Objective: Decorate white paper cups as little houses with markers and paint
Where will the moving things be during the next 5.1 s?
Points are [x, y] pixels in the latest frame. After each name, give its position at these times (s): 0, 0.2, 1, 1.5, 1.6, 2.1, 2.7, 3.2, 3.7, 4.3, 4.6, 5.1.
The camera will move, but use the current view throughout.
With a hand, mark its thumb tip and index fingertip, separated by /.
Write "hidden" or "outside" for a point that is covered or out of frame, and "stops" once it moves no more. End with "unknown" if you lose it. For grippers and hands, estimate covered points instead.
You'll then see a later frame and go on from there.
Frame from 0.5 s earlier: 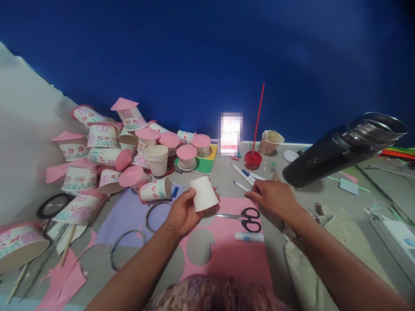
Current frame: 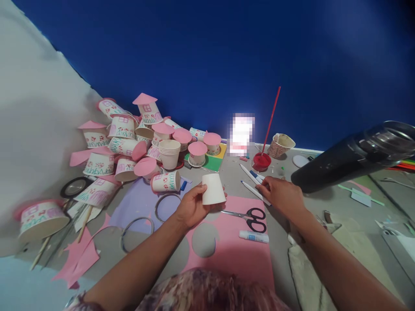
white paper cup: [213, 189] [213, 190] [210, 188] [216, 195] [216, 195] [214, 194] [216, 197] [214, 195] [211, 193] [210, 191] stops
white marker with pink end: hidden hidden [261, 181] [258, 189] [254, 190] [265, 175] [257, 153] [267, 134] [246, 166] [244, 173] [245, 175] [248, 175]
left hand: [208, 186]/[217, 179] [208, 186]/[217, 180] [202, 182]/[218, 179] [211, 184]/[222, 184] [211, 184]/[223, 186] [210, 182]/[222, 188] [212, 185]/[221, 190] [211, 183]/[220, 188] [206, 181]/[220, 184] [206, 180]/[220, 184] [207, 179]/[220, 183] [202, 176]/[218, 180]
right hand: [259, 185]/[265, 190] [256, 184]/[263, 189] [270, 173]/[269, 175] [262, 184]/[261, 185] [262, 183]/[253, 185] [271, 166]/[264, 173] [263, 148]/[255, 156] [275, 128]/[267, 139] [249, 160]/[243, 170] [241, 170]/[238, 178] stops

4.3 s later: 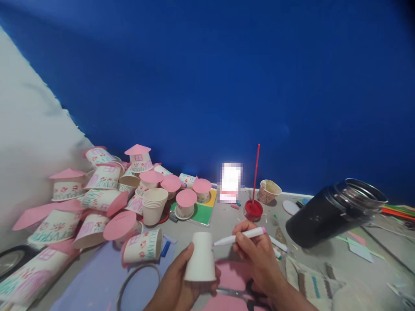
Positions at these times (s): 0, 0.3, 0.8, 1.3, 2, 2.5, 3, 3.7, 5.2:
white marker with pink end: [240, 237] [241, 240] [244, 239] [242, 260] [241, 271] [241, 266] [241, 264] [241, 266] [240, 279]
left hand: [197, 242]/[213, 246] [197, 240]/[213, 243] [193, 235]/[210, 239] [194, 237]/[210, 239] [195, 237]/[210, 237] [197, 238]/[210, 243] stops
right hand: [236, 231]/[234, 238] [236, 233]/[234, 242] [237, 235]/[234, 240] [232, 260]/[233, 264] [229, 271]/[226, 274] [228, 268]/[227, 272] [226, 265]/[227, 268] [225, 266]/[226, 270] [227, 279]/[224, 282]

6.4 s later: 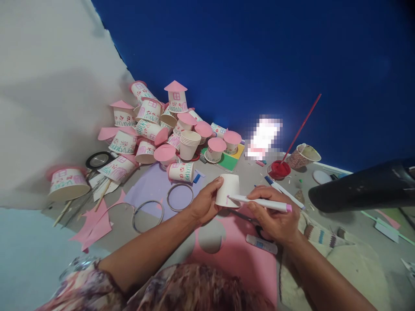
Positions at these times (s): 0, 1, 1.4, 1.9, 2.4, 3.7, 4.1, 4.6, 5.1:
white marker with pink end: [261, 203] [262, 201] [263, 203] [263, 202] [263, 204] [268, 204] [268, 204] [268, 205] [266, 210]
right hand: [249, 200]/[248, 201] [250, 197]/[248, 199] [251, 198]/[249, 201] [251, 197]/[249, 200] [252, 199]/[249, 202] [257, 197]/[254, 200] [256, 198]/[253, 203] [256, 198]/[253, 204] [254, 205]/[251, 210]

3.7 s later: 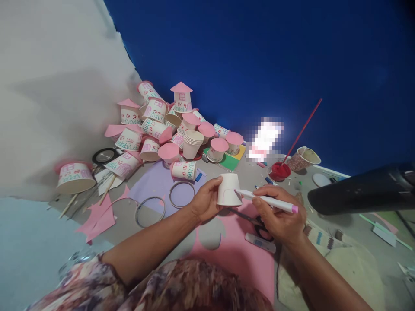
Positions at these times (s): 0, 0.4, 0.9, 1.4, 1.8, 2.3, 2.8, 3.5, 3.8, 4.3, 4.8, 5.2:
right hand: [257, 194]/[254, 198] [256, 196]/[253, 200] [256, 196]/[253, 201] [254, 202]/[251, 206] [256, 195]/[252, 198] [257, 194]/[252, 199] [254, 197]/[250, 201] [253, 198]/[250, 201] [255, 197]/[251, 200] [256, 194]/[253, 199] stops

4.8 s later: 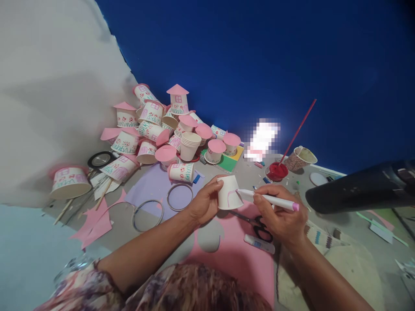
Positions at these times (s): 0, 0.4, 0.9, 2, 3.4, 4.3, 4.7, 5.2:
white marker with pink end: [268, 200] [267, 201] [266, 200] [266, 204] [264, 209] [267, 204] [264, 206] [262, 208]
right hand: [258, 193]/[255, 198] [255, 194]/[253, 200] [255, 194]/[253, 200] [253, 200]/[251, 206] [251, 204]/[251, 212] [255, 199]/[253, 206] [251, 202]/[250, 209] [250, 204]/[248, 212]

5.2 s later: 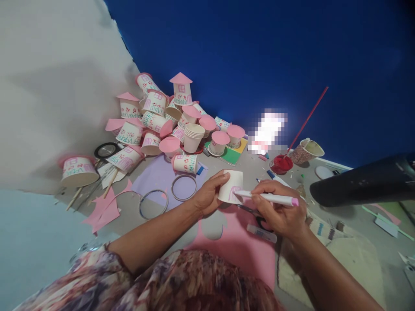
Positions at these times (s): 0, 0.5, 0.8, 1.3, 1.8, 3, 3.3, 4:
white marker with pink end: [267, 198] [278, 181] [279, 176] [265, 194] [262, 199] [263, 198] [264, 198] [267, 196]
left hand: [232, 174]/[235, 176] [229, 172]/[235, 175] [225, 168]/[238, 180] [223, 168]/[236, 177] [224, 169]/[234, 175] [227, 170]/[233, 177] stops
right hand: [254, 193]/[252, 201] [268, 177]/[265, 180] [273, 168]/[270, 174] [251, 190]/[250, 193] [248, 195]/[246, 199] [250, 192]/[247, 198] [253, 192]/[248, 198] [256, 191]/[252, 198]

